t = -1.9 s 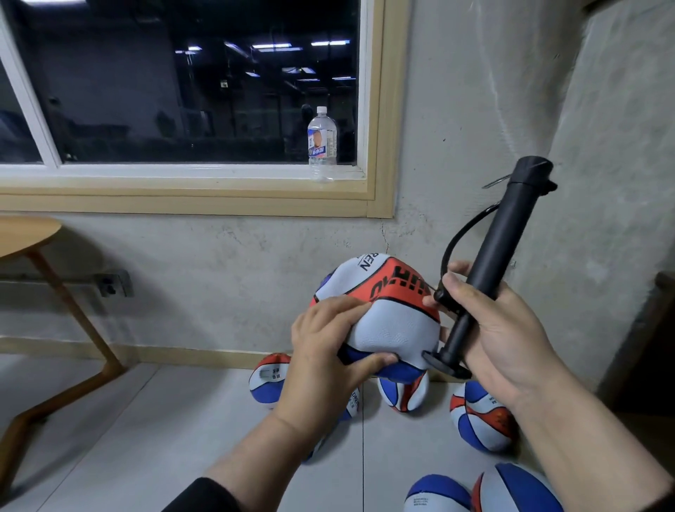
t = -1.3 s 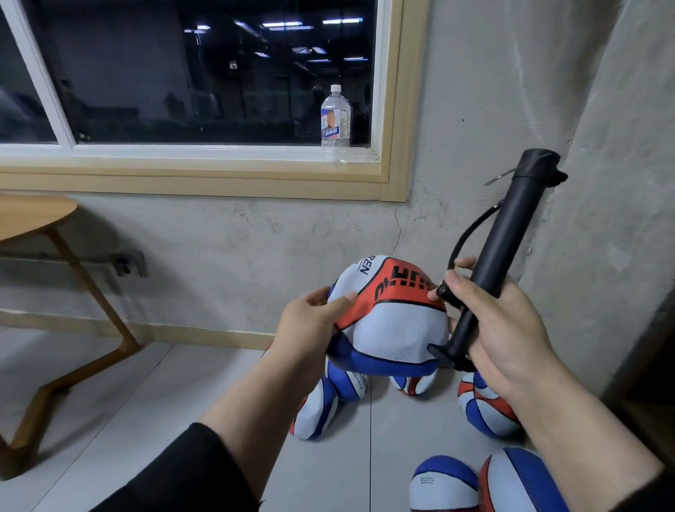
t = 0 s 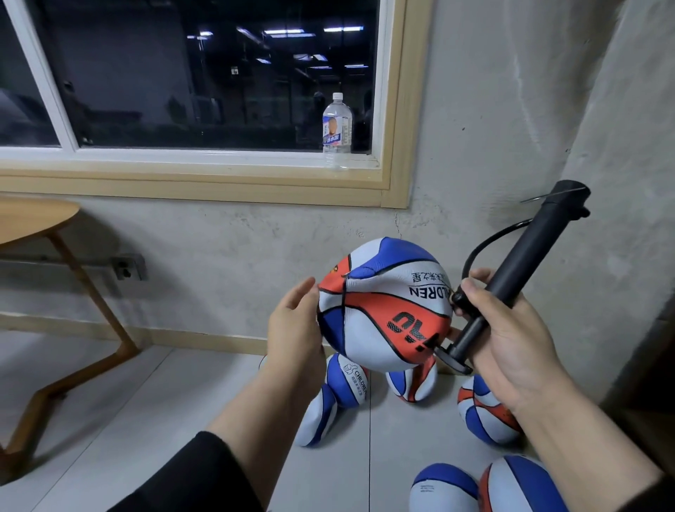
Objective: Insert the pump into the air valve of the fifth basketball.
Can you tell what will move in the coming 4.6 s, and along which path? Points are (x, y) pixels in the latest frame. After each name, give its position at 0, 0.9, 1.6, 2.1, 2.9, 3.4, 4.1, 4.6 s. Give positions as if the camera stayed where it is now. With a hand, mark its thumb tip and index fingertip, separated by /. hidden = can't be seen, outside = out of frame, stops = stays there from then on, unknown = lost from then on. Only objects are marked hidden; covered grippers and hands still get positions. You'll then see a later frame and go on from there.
red, white and blue basketball: (385, 304) (394, 305) (376, 317) (392, 314) (395, 335) (394, 335) (384, 328) (375, 321)
black hand pump: (515, 272) (514, 260) (519, 247) (524, 262) (491, 264) (490, 258) (481, 257) (460, 259)
left hand: (322, 294)/(325, 283) (398, 345)/(383, 281) (349, 296)/(349, 300) (333, 277)/(361, 296) (377, 316)/(361, 308) (395, 339)/(365, 297) (391, 332)/(358, 286) (389, 338)/(358, 284)
right hand: (464, 282)/(471, 274) (459, 287)/(463, 271) (454, 276)/(462, 261) (473, 281)/(479, 267) (447, 293)/(456, 279) (443, 289)/(453, 278) (440, 295)/(453, 282) (433, 299)/(450, 289)

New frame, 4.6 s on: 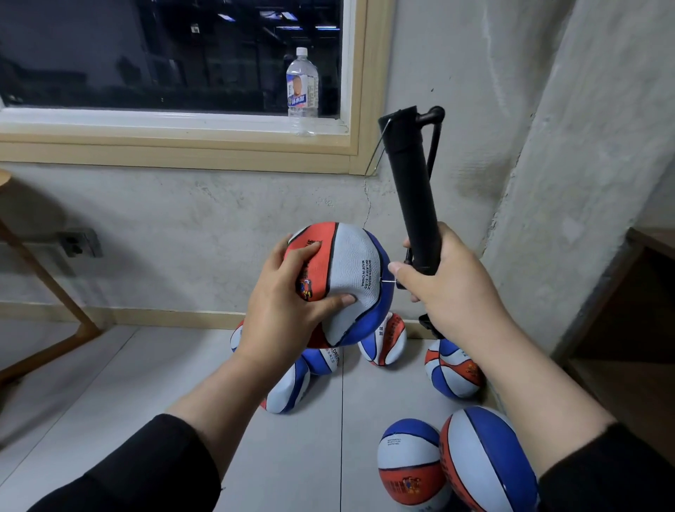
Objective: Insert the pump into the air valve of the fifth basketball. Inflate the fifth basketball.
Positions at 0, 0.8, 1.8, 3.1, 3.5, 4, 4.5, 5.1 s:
red, white and blue basketball: (335, 284) (340, 289) (344, 296) (359, 317) (324, 346) (277, 430) (296, 474) (289, 488)
black hand pump: (419, 216) (439, 229) (433, 235) (424, 251) (413, 287) (371, 390) (363, 438) (343, 429)
left hand: (349, 300)/(318, 247) (351, 289)/(325, 251) (345, 282)/(340, 277) (357, 287)/(359, 296) (321, 308)/(313, 319) (285, 388)/(264, 404) (290, 442)/(287, 453) (317, 404)/(326, 429)
right hand: (392, 259)/(409, 247) (399, 258)/(415, 257) (393, 256)/(404, 270) (390, 266)/(396, 276) (384, 283)/(397, 298) (349, 388)/(355, 397) (357, 440)/(354, 442) (344, 434)/(341, 441)

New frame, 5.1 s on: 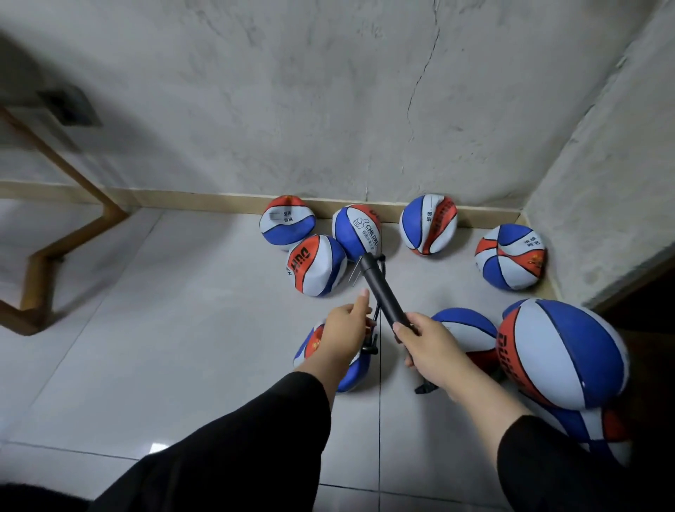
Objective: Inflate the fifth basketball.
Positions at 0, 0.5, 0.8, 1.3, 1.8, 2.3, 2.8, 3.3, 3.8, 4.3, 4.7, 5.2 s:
black hand pump: (395, 317) (365, 338) (360, 349) (365, 336) (369, 335) (358, 338) (356, 326) (368, 334) (366, 330) (367, 326) (375, 334) (365, 327)
left hand: (364, 290)/(374, 315) (364, 304)/(364, 317) (368, 316)/(365, 330) (368, 310)/(371, 320) (374, 320)/(375, 322) (357, 316)/(359, 320) (354, 305)/(354, 309) (372, 318)/(375, 322) (363, 311)/(367, 316) (362, 303)/(364, 308) (378, 316)/(382, 322) (361, 304)/(366, 310)
right hand: (396, 321)/(393, 327) (424, 360)/(410, 385) (437, 374)/(410, 400) (441, 346)/(411, 372) (437, 338)/(407, 363) (434, 341)/(407, 374) (455, 343)/(423, 371) (436, 331)/(409, 361) (448, 335)/(418, 361) (454, 329)/(425, 353) (445, 326)/(420, 363) (460, 332)/(428, 356)

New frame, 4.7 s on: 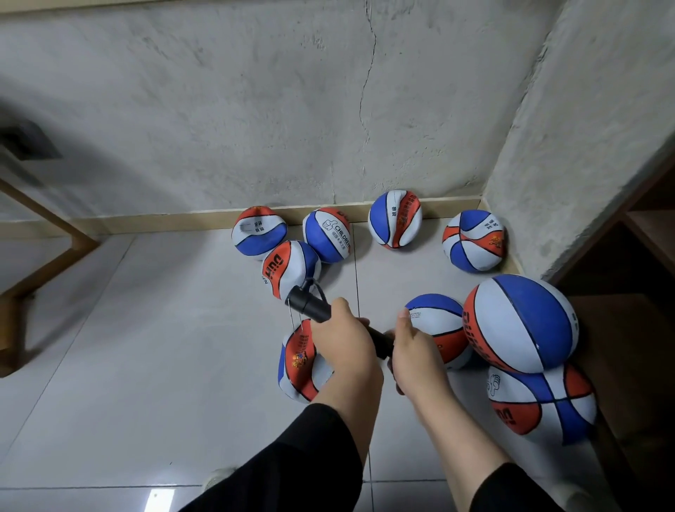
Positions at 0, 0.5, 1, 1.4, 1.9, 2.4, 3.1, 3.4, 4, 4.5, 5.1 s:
left hand: (342, 307)/(346, 312) (325, 298)/(332, 304) (338, 299)/(341, 305) (332, 289)/(335, 297) (342, 299)/(347, 301) (329, 292)/(333, 294) (329, 292)/(331, 293) (342, 298)/(343, 300) (333, 297)/(337, 298) (331, 293)/(336, 294) (337, 291)/(339, 293)
right hand: (406, 308)/(387, 347) (421, 313)/(396, 340) (412, 306)/(387, 335) (438, 317)/(411, 339) (416, 305)/(390, 339) (434, 316)/(405, 342) (442, 316)/(410, 339) (419, 312)/(390, 340) (434, 318)/(404, 340) (425, 307)/(396, 330) (405, 297)/(379, 324)

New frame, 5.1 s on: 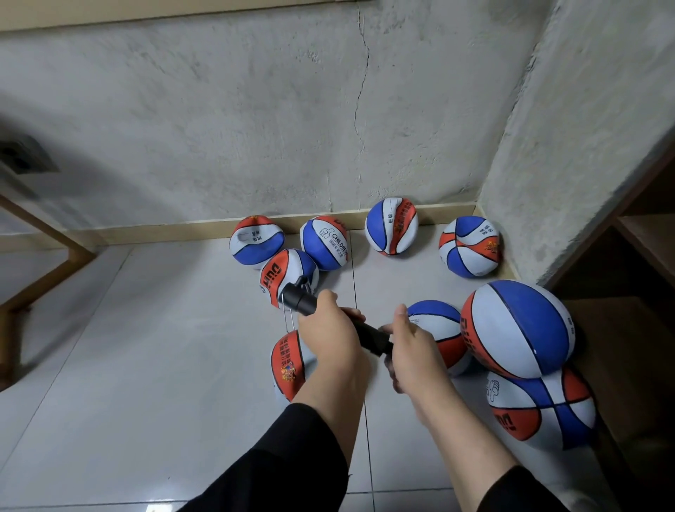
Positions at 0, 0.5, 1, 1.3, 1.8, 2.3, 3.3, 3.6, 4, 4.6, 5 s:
left hand: (335, 300)/(337, 302) (334, 311)/(337, 311) (322, 302)/(325, 302) (336, 309)/(338, 309) (321, 305)/(324, 305) (334, 308)/(337, 307) (315, 302)/(320, 302) (334, 313)/(338, 311) (331, 306)/(333, 305) (335, 306)/(340, 306) (325, 304)/(329, 303)
right hand: (403, 305)/(378, 332) (407, 319)/(382, 348) (435, 323)/(405, 345) (410, 310)/(382, 339) (436, 321)/(407, 343) (406, 311)/(382, 339) (438, 313)/(411, 338) (413, 313)/(385, 341) (424, 311)/(399, 336) (406, 299)/(382, 327) (434, 320)/(407, 345)

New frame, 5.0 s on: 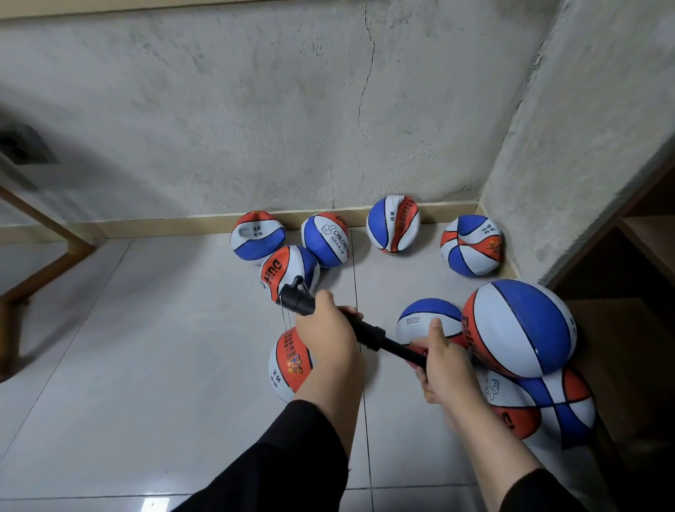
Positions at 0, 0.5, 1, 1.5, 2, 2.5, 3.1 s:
right hand: (437, 318)/(409, 343) (417, 299)/(391, 326) (409, 305)/(383, 333) (444, 320)/(414, 342) (412, 304)/(385, 330) (417, 311)/(389, 337) (431, 318)/(405, 338)

